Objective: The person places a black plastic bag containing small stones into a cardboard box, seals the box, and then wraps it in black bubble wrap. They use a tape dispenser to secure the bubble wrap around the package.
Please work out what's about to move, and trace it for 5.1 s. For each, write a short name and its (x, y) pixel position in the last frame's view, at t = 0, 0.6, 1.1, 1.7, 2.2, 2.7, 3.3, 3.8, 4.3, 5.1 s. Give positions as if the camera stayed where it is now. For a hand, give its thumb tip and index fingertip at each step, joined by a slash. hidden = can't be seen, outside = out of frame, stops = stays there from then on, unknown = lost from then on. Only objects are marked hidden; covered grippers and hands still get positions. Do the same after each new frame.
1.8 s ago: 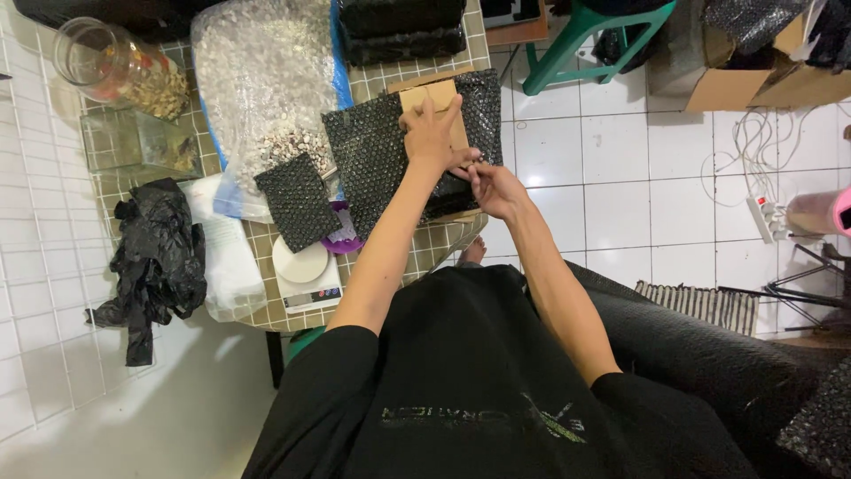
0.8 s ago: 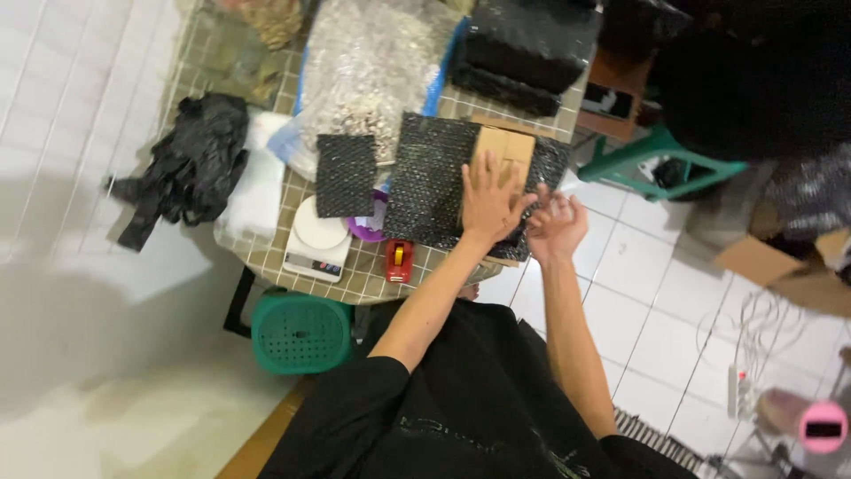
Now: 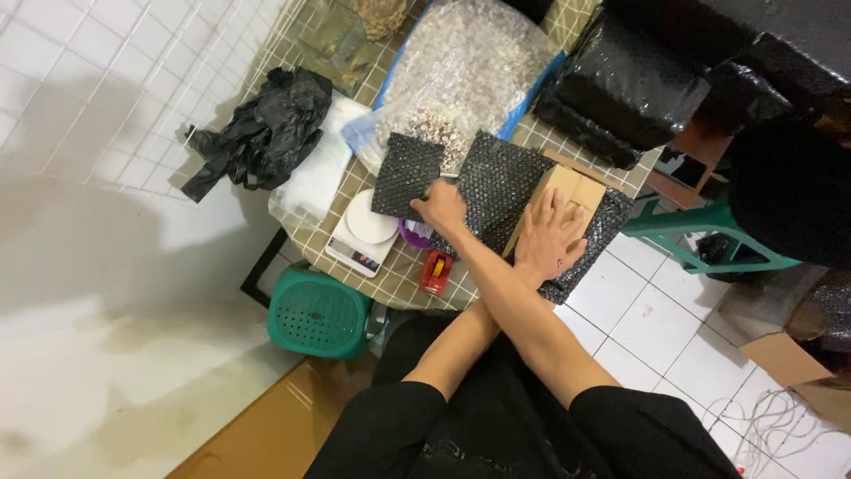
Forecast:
small cardboard box: (558, 210) (558, 210) (558, 210) (558, 210) (558, 210) (557, 210) (567, 221) stops
small black bubble wrap piece: (407, 177) (570, 257) (585, 319) (658, 310) (609, 241) (630, 220) (654, 168) (605, 168) (607, 166) (586, 172)
left hand: (585, 241)/(582, 209) (558, 251)/(556, 230) (585, 248)/(578, 214) (584, 244)/(580, 215) (589, 242)/(585, 214) (591, 242)/(578, 215) (593, 246)/(579, 210) (594, 252)/(588, 215) stops
right hand: (413, 204)/(429, 199) (606, 268)/(598, 259) (591, 316)/(607, 301) (667, 315)/(653, 304) (595, 209)/(594, 203) (624, 215)/(617, 184) (649, 158)/(638, 156) (614, 153)/(594, 146) (607, 148)/(586, 144) (585, 160)/(569, 150)

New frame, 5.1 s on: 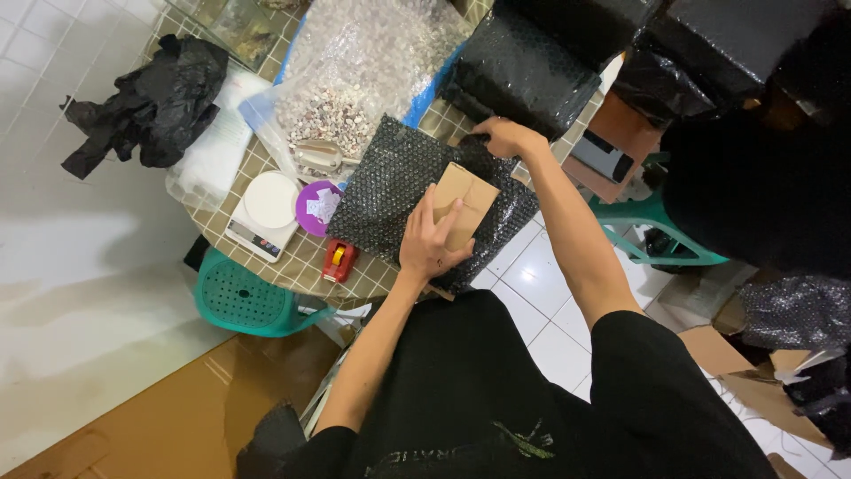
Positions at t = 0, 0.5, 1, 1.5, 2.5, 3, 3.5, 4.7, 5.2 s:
small black bubble wrap piece: (484, 157) (482, 156) (485, 150) (469, 155) (462, 175) (470, 180) (467, 179) (464, 183) (474, 189)
left hand: (475, 236)/(461, 198) (474, 233)/(461, 194) (476, 233)/(460, 194) (474, 233)/(457, 194) (461, 219)/(455, 193) (447, 226)/(457, 198) (443, 207)/(437, 176) (432, 226)/(455, 174) (441, 155)/(456, 147)
right hand: (482, 144)/(471, 133) (479, 149)/(472, 137) (473, 150)/(478, 129) (467, 162)/(463, 148) (470, 183)/(474, 170) (459, 221)/(470, 178) (438, 265)/(470, 183) (432, 214)/(464, 186) (431, 213)/(466, 187)

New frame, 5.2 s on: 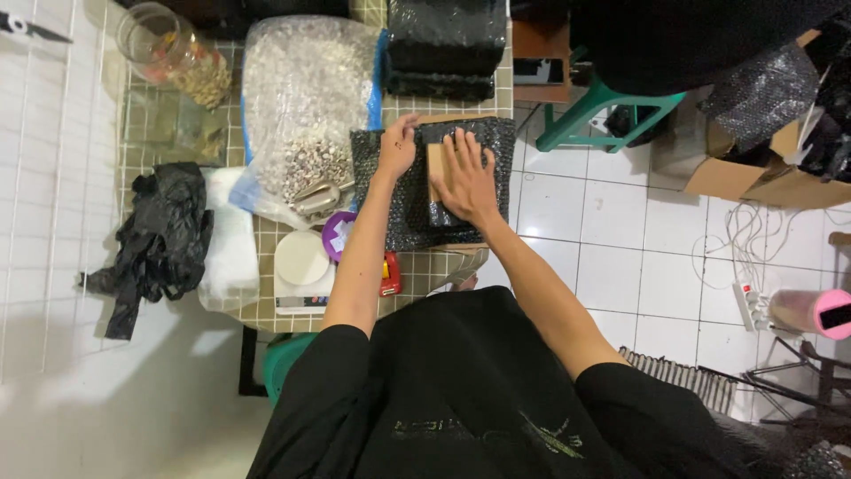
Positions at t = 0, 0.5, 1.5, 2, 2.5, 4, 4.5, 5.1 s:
left hand: (410, 128)/(418, 113) (414, 124)/(425, 113) (423, 119)/(437, 123) (427, 129)/(434, 132) (430, 136)/(435, 136) (439, 142)/(429, 146) (422, 151)/(436, 138) (427, 141)/(437, 139)

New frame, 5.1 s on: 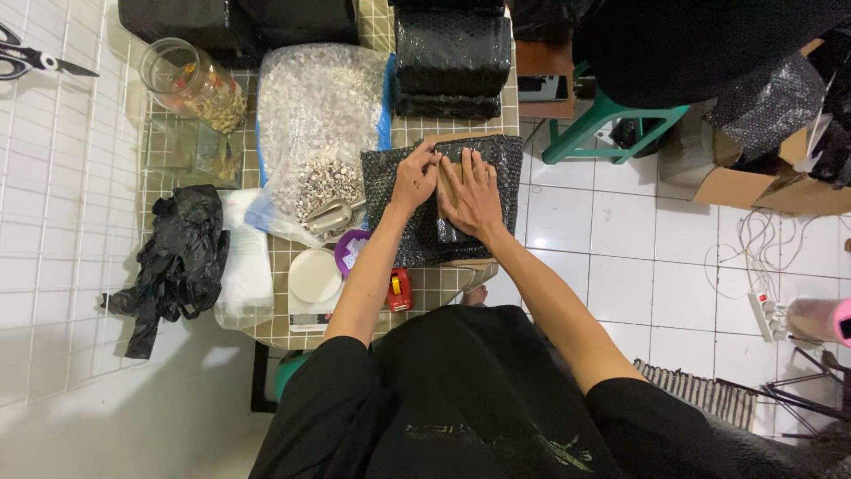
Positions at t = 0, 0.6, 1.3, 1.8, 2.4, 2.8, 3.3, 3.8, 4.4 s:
left hand: (434, 157)/(444, 155) (448, 166)/(438, 155) (441, 238)/(431, 234) (438, 240)/(432, 246) (442, 232)/(437, 236) (438, 231)/(440, 236) (456, 232)/(446, 232) (445, 228)/(442, 222) (451, 222)/(452, 221)

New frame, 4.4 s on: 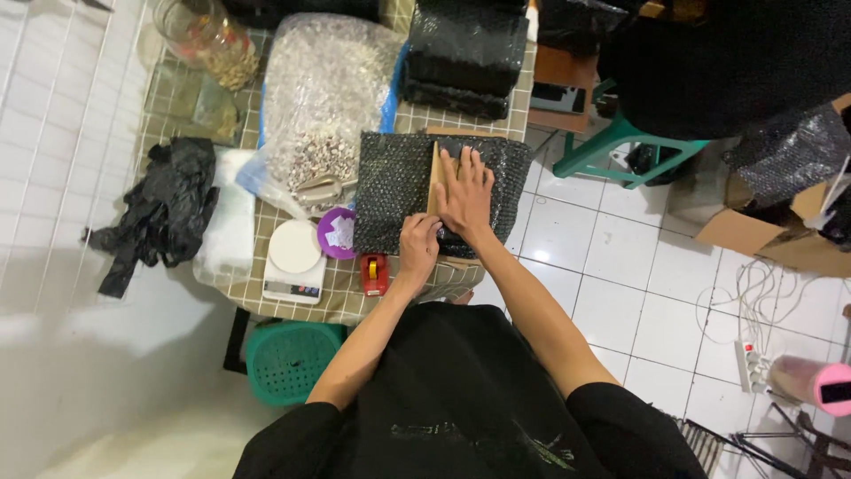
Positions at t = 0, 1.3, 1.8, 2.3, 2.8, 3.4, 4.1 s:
left hand: (439, 221)/(440, 221) (436, 216)/(430, 199) (436, 212)/(420, 195) (395, 206)/(365, 191) (397, 203)/(379, 198) (434, 250)/(408, 209) (424, 231)/(419, 232)
right hand: (437, 186)/(443, 152) (418, 206)/(444, 149) (422, 201)/(446, 150) (420, 198)/(447, 150) stops

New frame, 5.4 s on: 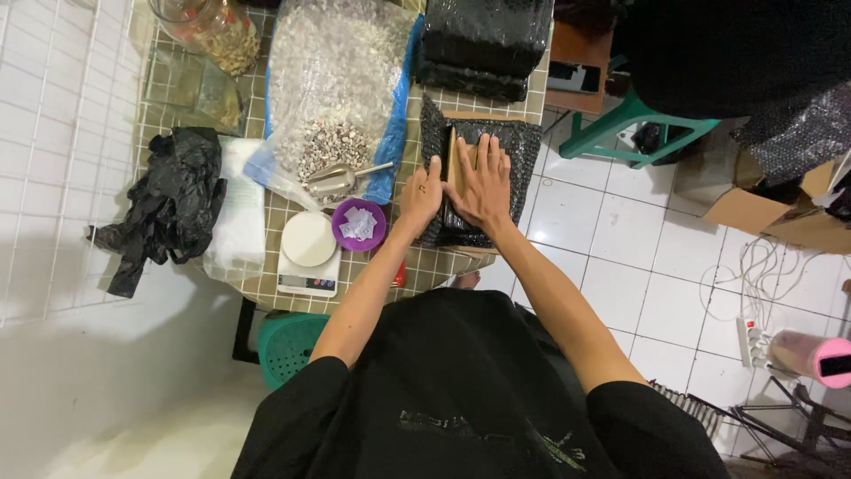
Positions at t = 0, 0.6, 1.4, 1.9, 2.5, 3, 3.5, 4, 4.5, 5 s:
large black bubble wrap sheet: (456, 173) (474, 181) (475, 176) (466, 176) (473, 181) (477, 179) (477, 180) stops
left hand: (435, 156)/(429, 172) (463, 165)/(467, 196) (481, 170)/(467, 145) (507, 185)/(465, 144) (502, 189)/(476, 149) (500, 177)/(473, 139) (497, 177)/(473, 141) (494, 181)/(474, 142) (493, 188)/(471, 147) (480, 177)/(471, 147)
right hand: (441, 183)/(459, 139) (459, 173)/(461, 143) (477, 164)/(487, 139) (449, 101)/(477, 110) (443, 107)/(450, 110) (445, 111)/(463, 105) (463, 125)/(473, 118) (474, 129)/(488, 121) (489, 145)/(491, 137) (484, 143)/(487, 144)

